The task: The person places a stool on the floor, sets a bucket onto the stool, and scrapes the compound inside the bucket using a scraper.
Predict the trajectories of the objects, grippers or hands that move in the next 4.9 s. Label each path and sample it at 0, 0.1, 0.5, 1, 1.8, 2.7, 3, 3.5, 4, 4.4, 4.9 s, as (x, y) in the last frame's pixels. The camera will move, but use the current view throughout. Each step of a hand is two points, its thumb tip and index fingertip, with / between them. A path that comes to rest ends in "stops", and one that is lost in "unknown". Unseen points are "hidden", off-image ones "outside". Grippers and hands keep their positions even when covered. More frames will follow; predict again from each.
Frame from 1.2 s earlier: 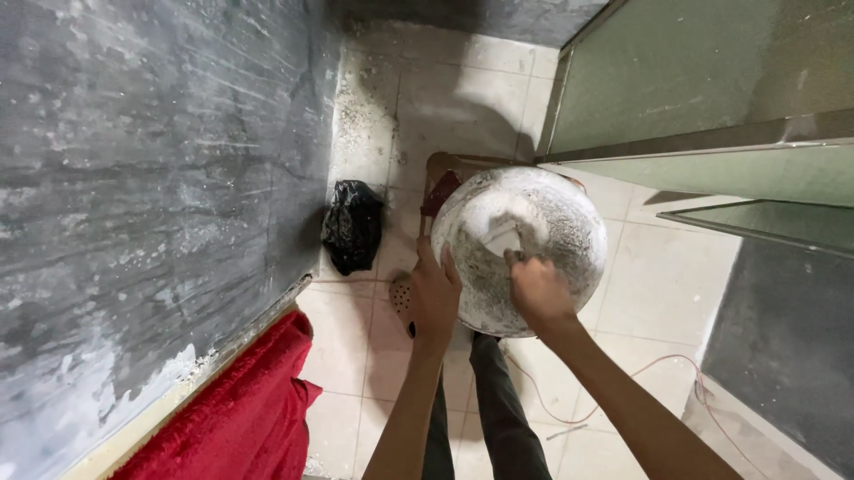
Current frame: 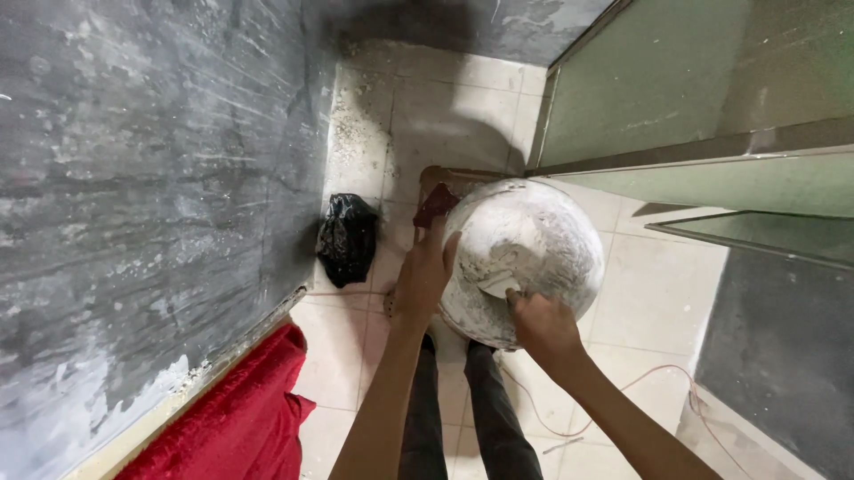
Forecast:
scraper with dark handle: (504, 288) (514, 280) (518, 274) (507, 273) (506, 282) (507, 289) (513, 289) (501, 287) (499, 264) (497, 275) (506, 247)
left hand: (456, 235)/(443, 214) (463, 229)/(445, 211) (454, 256)/(437, 245) (451, 238)/(430, 210) (448, 240)/(430, 219) stops
right hand: (521, 306)/(513, 292) (521, 297)/(520, 289) (529, 294)/(526, 288) (516, 288)/(511, 281) (519, 303)/(508, 285) (517, 301)/(511, 296) (523, 300)/(526, 303) (512, 297)/(513, 297) (508, 279)/(508, 281) (514, 298)/(500, 274) (518, 282)/(524, 286)

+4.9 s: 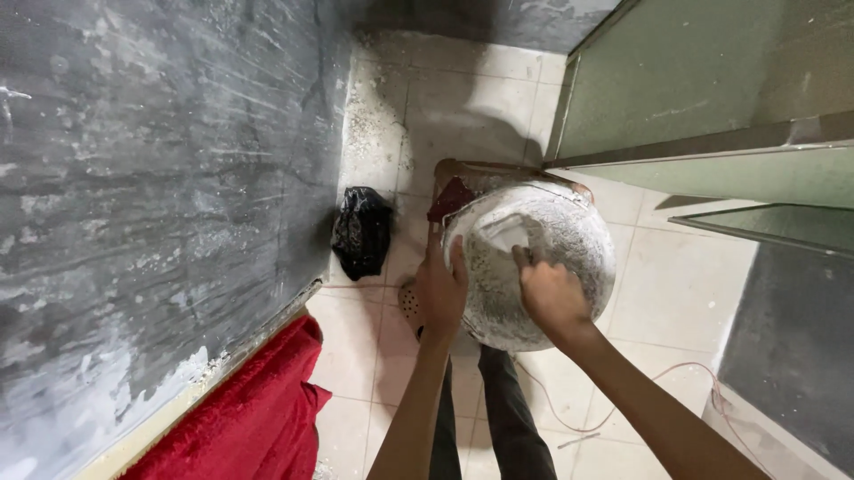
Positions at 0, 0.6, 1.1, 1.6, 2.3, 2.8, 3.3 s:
scraper with dark handle: (514, 243) (499, 259) (500, 256) (510, 272) (515, 277) (503, 274) (508, 260)
right hand: (526, 279)/(533, 282) (509, 270)/(507, 256) (516, 275)/(523, 270) (520, 279)/(527, 279) (520, 301)/(520, 291) (508, 290)/(508, 280) (511, 283)/(511, 275)

